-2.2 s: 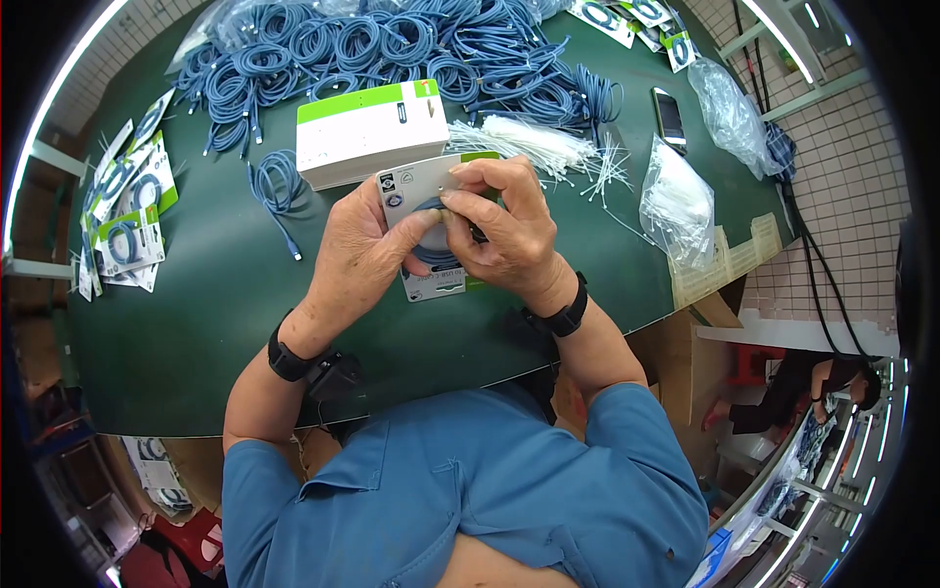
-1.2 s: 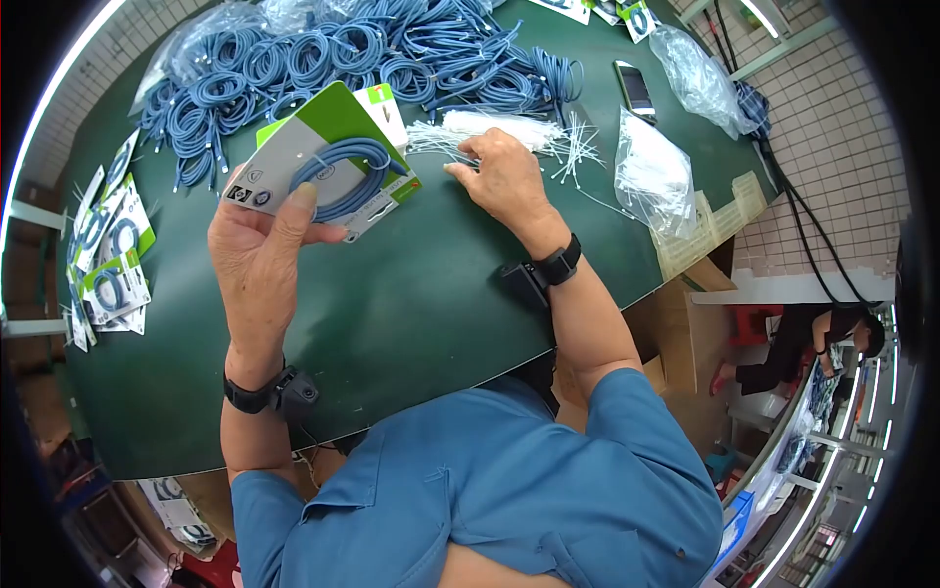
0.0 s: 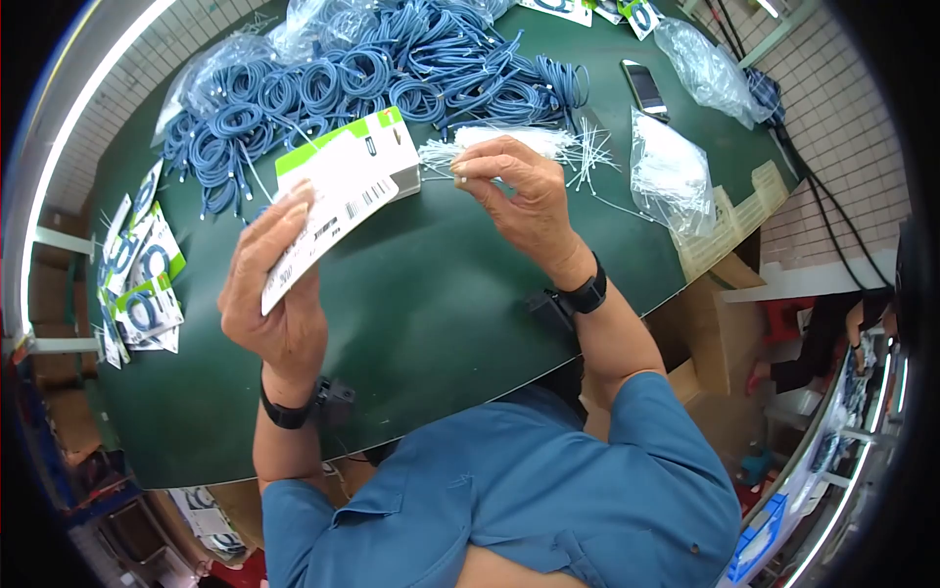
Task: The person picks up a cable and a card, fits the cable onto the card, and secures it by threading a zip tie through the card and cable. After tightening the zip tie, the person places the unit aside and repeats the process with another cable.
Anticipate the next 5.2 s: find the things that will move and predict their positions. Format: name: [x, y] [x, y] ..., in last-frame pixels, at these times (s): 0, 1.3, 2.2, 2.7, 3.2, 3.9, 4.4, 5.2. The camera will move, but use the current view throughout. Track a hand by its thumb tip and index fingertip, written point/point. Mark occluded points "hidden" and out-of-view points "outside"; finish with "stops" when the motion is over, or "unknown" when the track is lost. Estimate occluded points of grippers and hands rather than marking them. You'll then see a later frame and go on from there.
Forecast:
white and green packaging card: [329, 228] [338, 201] [353, 208] [349, 205] [357, 215] [365, 232] [401, 270] [410, 269]
white zip tie: [448, 178] [464, 234] [455, 250] [453, 247] [427, 255] [477, 258] [473, 255] [411, 249]
left hand: [307, 241]/[297, 205] [366, 230]/[346, 225] [377, 236]/[362, 231] [376, 235]/[363, 231] [390, 249]/[381, 238] [401, 262]/[387, 250] [414, 289]/[414, 283] [358, 216]/[379, 200]
right hand: [460, 178]/[457, 166] [501, 259]/[485, 238] [494, 251]/[461, 244] [487, 246]/[456, 238] [440, 252]/[425, 247] [428, 265]/[426, 249] [452, 285]/[445, 267] [437, 244]/[428, 232]

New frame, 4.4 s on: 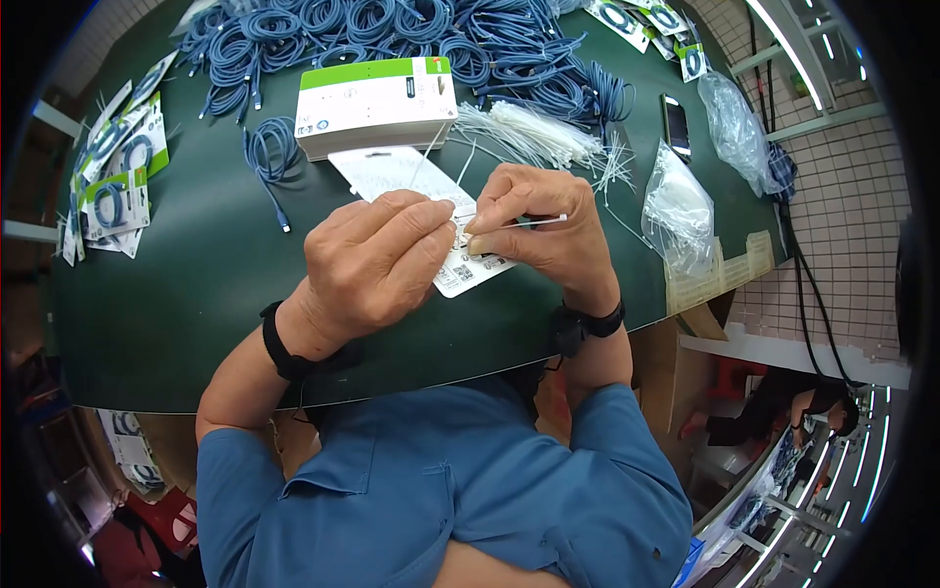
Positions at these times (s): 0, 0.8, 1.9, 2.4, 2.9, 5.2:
white and green packaging card: [426, 218] [430, 221] [442, 211] [426, 197] [424, 196] [441, 219]
coiled blue cable: hidden [429, 219] [442, 212] [438, 196] [438, 195] [443, 217]
white zip tie: [507, 225] [444, 198] [456, 193] [433, 218] [430, 216] [453, 190]
left hand: [432, 243]/[438, 235] [393, 148]/[419, 139] [443, 196]/[443, 158] [414, 170]/[418, 136] [411, 167]/[416, 134] [435, 189]/[438, 157]
right hand: [474, 249]/[475, 228] [471, 202]/[473, 186] [460, 194]/[463, 190] [436, 244]/[438, 248] [426, 251]/[438, 251] [459, 203]/[454, 194]

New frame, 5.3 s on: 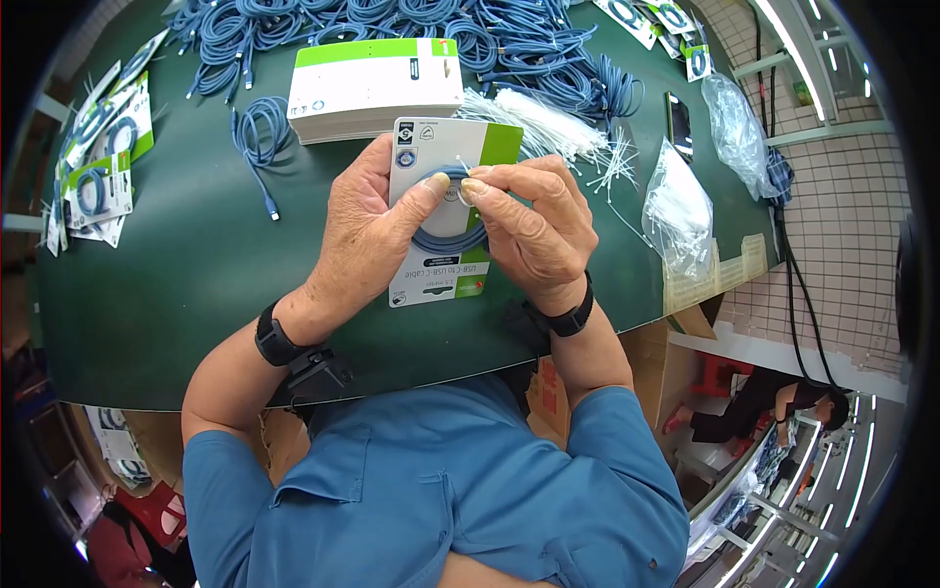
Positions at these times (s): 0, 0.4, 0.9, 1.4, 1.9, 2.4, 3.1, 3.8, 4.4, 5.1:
white and green packaging card: [448, 213] [448, 213] [449, 217] [448, 216] [436, 215] [453, 230] [449, 245] [420, 213] [443, 179] [437, 185]
coiled blue cable: [449, 210] [449, 210] [451, 216] [448, 216] [446, 214] [453, 230] [447, 250] [424, 204] [438, 165] [431, 171]
white zip tie: [464, 182] [463, 183] [467, 184] [461, 188] [464, 187] [475, 208] [471, 217] [429, 167] [467, 127] [450, 139]
left hand: [444, 179]/[447, 144] [444, 180]/[448, 148] [447, 188]/[451, 148] [447, 190]/[449, 152] [447, 189]/[448, 149] [463, 211]/[464, 163] [473, 226]/[468, 180] [426, 162]/[416, 134] [461, 219]/[473, 185] [464, 215]/[467, 209]
right hand: [468, 194]/[467, 186] [468, 192]/[469, 186] [472, 179]/[473, 170] [468, 181]/[466, 175] [481, 177]/[481, 150] [498, 165]/[478, 170] [469, 179]/[479, 176] [482, 155]/[468, 138] [496, 145]/[465, 133] [482, 153]/[454, 141]

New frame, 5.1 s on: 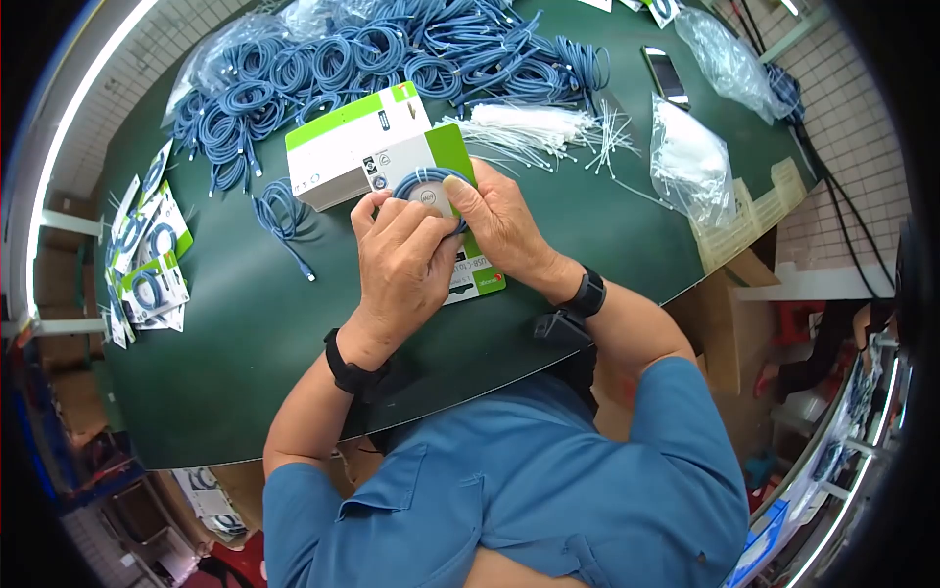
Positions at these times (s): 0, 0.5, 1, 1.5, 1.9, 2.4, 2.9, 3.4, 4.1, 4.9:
white and green packaging card: [438, 215] [434, 213] [434, 233] [420, 245] [115, 207] [132, 255] stops
coiled blue cable: [432, 203] [432, 201] [441, 220] [427, 232] [104, 211] [131, 258] stops
coiled blue cable: [280, 210] [280, 210] [280, 210] [280, 210] [280, 210] [289, 212] [185, 228] [396, 190] [369, 178] [412, 198]
left hand: [455, 236]/[453, 231] [447, 243]/[438, 224] [425, 275]/[420, 247] [413, 321]/[417, 304] [147, 251]/[154, 237] [277, 244]/[282, 220] [198, 235]/[201, 233] [373, 214]/[387, 194] [365, 210]/[356, 162] [409, 252]/[421, 189]
right hand: [447, 179]/[428, 174] [449, 178]/[433, 172] [445, 186]/[427, 182] [430, 203]/[408, 183] [433, 197]/[417, 189] [419, 225]/[407, 224] [411, 241]/[400, 245] [419, 234]/[391, 215] [417, 225]/[401, 222] [433, 222]/[402, 193]

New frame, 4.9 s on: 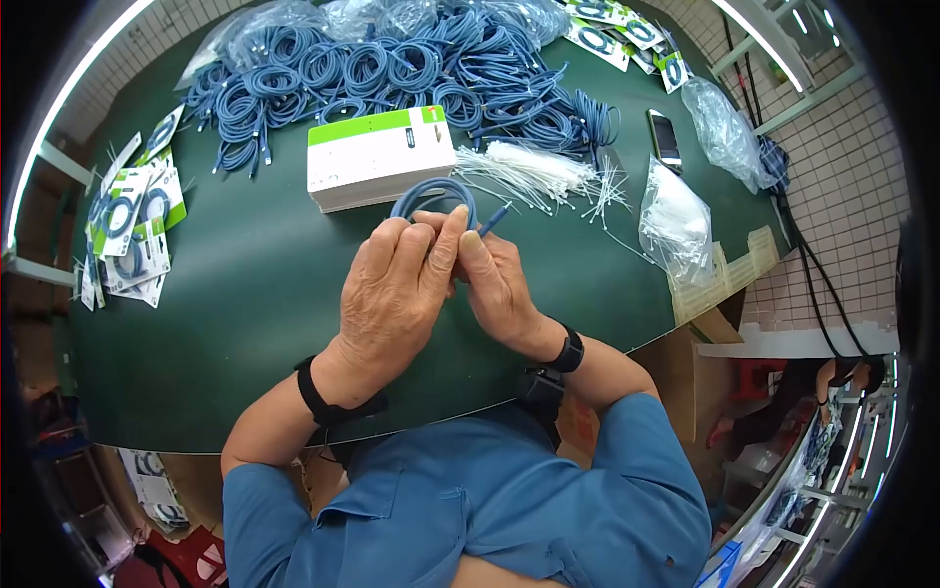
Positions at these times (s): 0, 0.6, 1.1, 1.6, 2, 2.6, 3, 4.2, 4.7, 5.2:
coiled blue cable: [435, 218] [461, 190] [412, 234] [410, 259] [403, 266] [405, 284] [404, 279] [430, 226] [430, 231] [430, 235]
left hand: [426, 268]/[454, 211] [437, 234]/[449, 213] [362, 195]/[400, 180] [402, 216]/[418, 221] [412, 233]/[420, 221] [406, 281]/[408, 254] [406, 269]/[404, 250] [462, 280]/[472, 213] [453, 265]/[454, 245] [445, 272]/[447, 258]
right hand: [458, 244]/[427, 211] [515, 191]/[476, 167] [454, 213]/[417, 213] [435, 232]/[418, 261] [420, 251]/[417, 277] [414, 290]/[426, 302] [416, 288]/[423, 299] [454, 224]/[447, 202] [467, 225]/[444, 194] [470, 267]/[464, 215]

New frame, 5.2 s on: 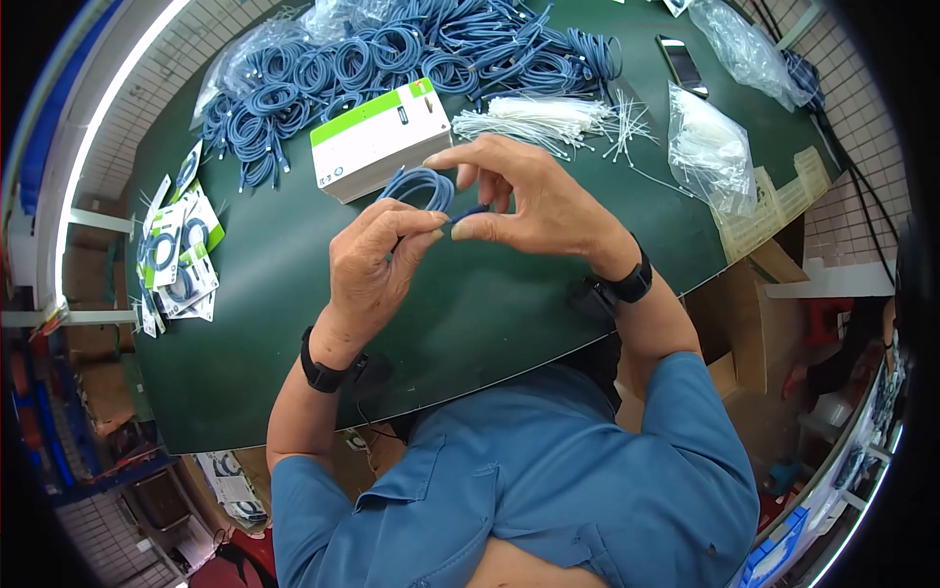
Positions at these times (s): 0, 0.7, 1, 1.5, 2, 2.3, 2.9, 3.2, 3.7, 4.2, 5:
coiled blue cable: [417, 203] [441, 229] [440, 214] [481, 116] [481, 110] [505, 85] [429, 169] [417, 191] [401, 222] [409, 206] [395, 241]
white and green packaging card: [379, 131] [379, 131] [379, 131] [384, 122] [382, 120] [327, 128] [403, 230] [401, 253] [412, 260] [409, 222] [410, 255]
left hand: [440, 236]/[437, 222] [439, 277]/[467, 266] [432, 267]/[461, 252] [401, 162]/[385, 87] [390, 150]/[384, 94] [344, 131]/[344, 111] [443, 242]/[436, 225] [419, 294]/[431, 279] [399, 278]/[414, 263] [419, 256]/[426, 236] [390, 240]/[399, 237]
right hand: [463, 226]/[445, 176] [481, 279]/[467, 248] [472, 250]/[463, 230] [487, 157]/[489, 142] [491, 153]/[492, 135] [507, 135]/[512, 116] [436, 216]/[437, 199] [434, 231]/[431, 215] [433, 261]/[420, 247] [436, 250]/[424, 231] [421, 282]/[405, 259]

